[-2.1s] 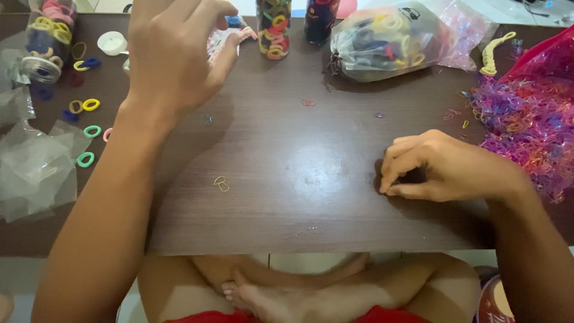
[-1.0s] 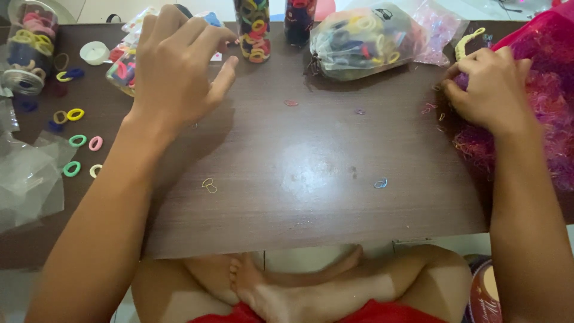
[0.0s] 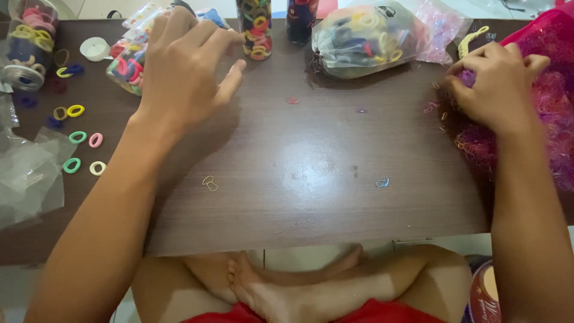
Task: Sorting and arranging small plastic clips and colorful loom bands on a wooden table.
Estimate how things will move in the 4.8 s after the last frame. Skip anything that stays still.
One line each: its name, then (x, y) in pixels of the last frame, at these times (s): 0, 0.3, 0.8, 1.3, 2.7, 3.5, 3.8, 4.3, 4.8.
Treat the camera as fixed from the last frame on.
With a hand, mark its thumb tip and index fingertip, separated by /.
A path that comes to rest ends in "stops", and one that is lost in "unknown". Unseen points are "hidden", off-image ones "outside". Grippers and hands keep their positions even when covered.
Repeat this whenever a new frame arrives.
blue loom band: hidden (416, 85) (350, 138) hidden (202, 113) hidden hidden hidden (197, 106)
red loom band: hidden hidden hidden hidden hidden hidden hidden (439, 102) (370, 108)
left hand: (239, 55)/(236, 40) (264, 83)/(265, 68) (329, 153)/(342, 141) (232, 91)/(223, 87) (185, 116)/(173, 112) (192, 116)/(190, 109) (191, 114)/(184, 112) (194, 101)/(188, 83) (295, 120)/(305, 104)
right hand: (445, 75)/(454, 73) (421, 78)/(421, 77) (361, 142)/(357, 136) (370, 119)/(364, 97) (376, 122)/(375, 103) (471, 81)/(469, 76) (446, 113)/(444, 98) (442, 102)/(455, 95) (380, 99)/(378, 107)

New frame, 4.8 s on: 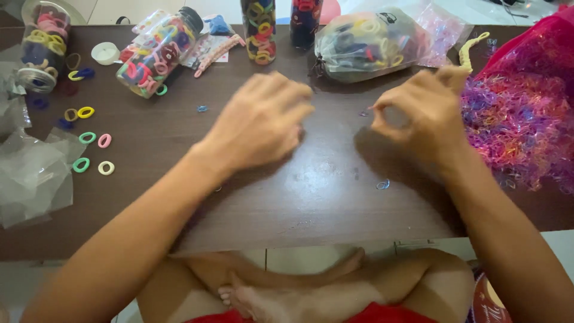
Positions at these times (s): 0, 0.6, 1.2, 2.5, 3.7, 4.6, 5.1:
red loom band: (371, 109) (342, 126) hidden (298, 102) hidden hidden hidden
left hand: (297, 121)/(307, 106) (319, 139)/(334, 126) (288, 114)/(291, 103) (294, 103)/(294, 87) (298, 119)/(302, 106) stops
right hand: (381, 101)/(379, 108) (349, 118)/(348, 124) (357, 113)/(352, 105) (418, 78)/(413, 73) (500, 81)/(493, 75) (475, 127)/(480, 107) (471, 125)/(477, 111)

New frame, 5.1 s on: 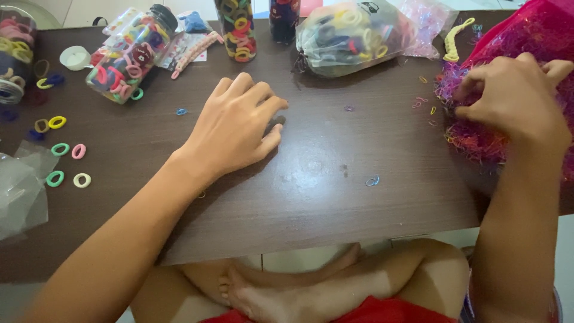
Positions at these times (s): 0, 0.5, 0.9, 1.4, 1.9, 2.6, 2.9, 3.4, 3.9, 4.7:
purple loom band: hidden hidden hidden hidden (422, 95) (356, 108) (350, 106) (341, 102) stops
left hand: (278, 121)/(281, 104) (278, 123)/(281, 103) (277, 124)/(281, 103) (276, 124)/(281, 104) (277, 124)/(280, 104) (276, 125)/(280, 104) (273, 123)/(278, 103) (260, 106)/(261, 86) (259, 106)/(261, 85) (265, 110)/(267, 89)
right hand: (460, 115)/(465, 101) (465, 95)/(468, 89) (424, 97)/(432, 96) (435, 87)/(435, 85) (427, 98)/(428, 92) (363, 106)/(361, 100) (364, 98)/(356, 92) (352, 106)/(346, 101) (464, 56)/(462, 46) (428, 61)/(431, 57)

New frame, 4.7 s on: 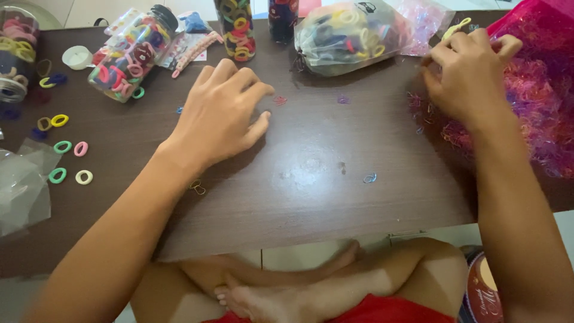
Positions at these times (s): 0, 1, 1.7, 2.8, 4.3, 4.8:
yellow loom band: (423, 69) (316, 131) (197, 185) hidden hidden (193, 186)
left hand: (265, 108)/(267, 87) (301, 147)/(306, 134) (190, 179)/(179, 185) (195, 189)/(197, 178) (313, 151)/(316, 144) (328, 174)/(329, 166)
right hand: (425, 61)/(428, 57) (323, 125)/(320, 119) (343, 109)/(339, 102) (436, 76)/(431, 78) (385, 173)/(376, 171) (467, 70)/(462, 64)

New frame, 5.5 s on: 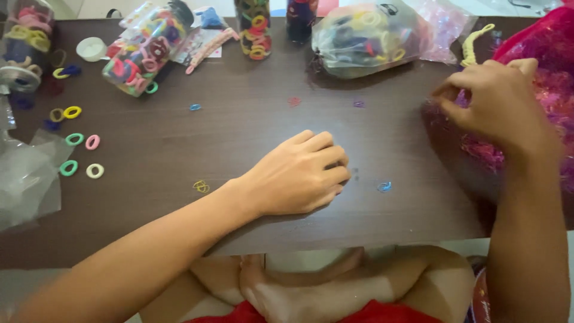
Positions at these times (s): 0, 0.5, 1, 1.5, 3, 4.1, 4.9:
blue loom band pair: (385, 187) (385, 187) (385, 187) (373, 190) hidden hidden hidden
blue loom band: (387, 185) (387, 185) (387, 185) (373, 189) hidden hidden hidden
blue loom band: (418, 130) (407, 138) (385, 188) (376, 188) hidden hidden hidden
left hand: (339, 184)/(339, 177) (338, 186)/(339, 176) (214, 31)/outside (196, 11)/outside (203, 92)/(208, 86) (187, 110)/(188, 96) (202, 94)/(179, 97)
right hand: (444, 101)/(441, 99) (422, 153)/(410, 139) (397, 200)/(393, 189) (388, 188)/(391, 186) (419, 88)/(424, 93) (501, 52)/(494, 45) (437, 108)/(455, 109)

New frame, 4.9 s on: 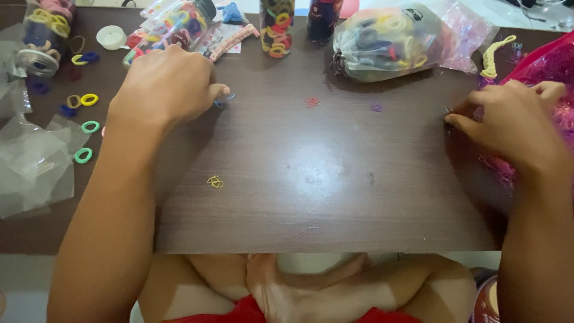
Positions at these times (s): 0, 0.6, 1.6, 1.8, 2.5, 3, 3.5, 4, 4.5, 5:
left hand: (220, 90)/(196, 91) (243, 97)/(208, 82) (234, 97)/(207, 85) (233, 97)/(207, 85) (206, 104)/(211, 99) (195, 93)/(199, 99) (224, 100)/(232, 90) (208, 103)/(216, 99) (195, 104)/(201, 96) (192, 103)/(200, 101)
right hand: (452, 119)/(469, 122) (444, 119)/(452, 117) (462, 118)/(471, 117) (458, 126)/(461, 125) (460, 127)/(468, 125) (463, 121)/(478, 119) (462, 123)/(477, 122) (463, 124)/(475, 121) (466, 104)/(472, 92) (358, 143)/(358, 145)

